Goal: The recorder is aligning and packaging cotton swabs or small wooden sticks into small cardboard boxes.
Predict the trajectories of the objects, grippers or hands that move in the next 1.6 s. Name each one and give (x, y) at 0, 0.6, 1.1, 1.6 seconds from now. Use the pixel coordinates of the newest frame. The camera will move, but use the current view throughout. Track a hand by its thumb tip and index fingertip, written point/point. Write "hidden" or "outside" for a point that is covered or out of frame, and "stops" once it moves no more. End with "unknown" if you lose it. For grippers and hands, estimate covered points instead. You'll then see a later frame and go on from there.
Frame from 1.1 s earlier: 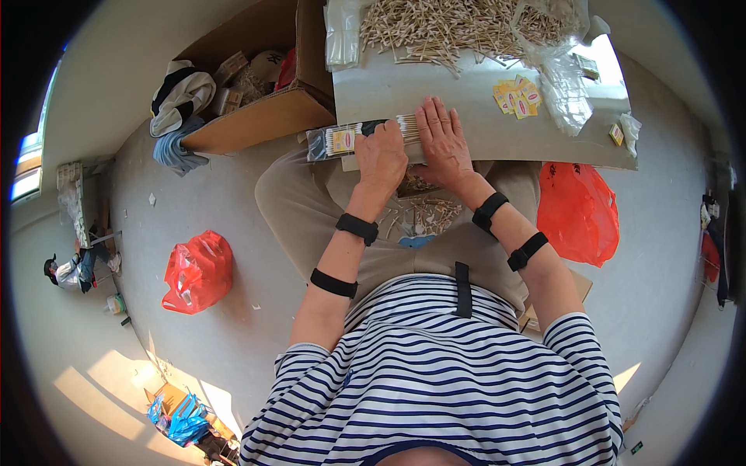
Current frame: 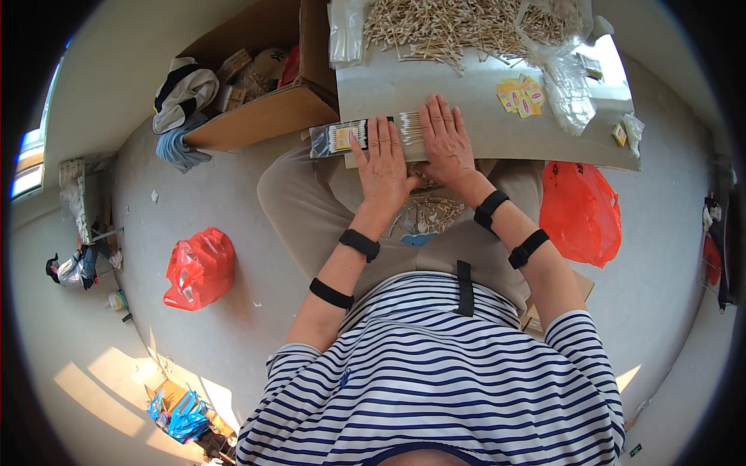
left hand: (417, 177)/(391, 124) (419, 178)/(392, 122) (416, 162)/(406, 107) (409, 168)/(394, 115)

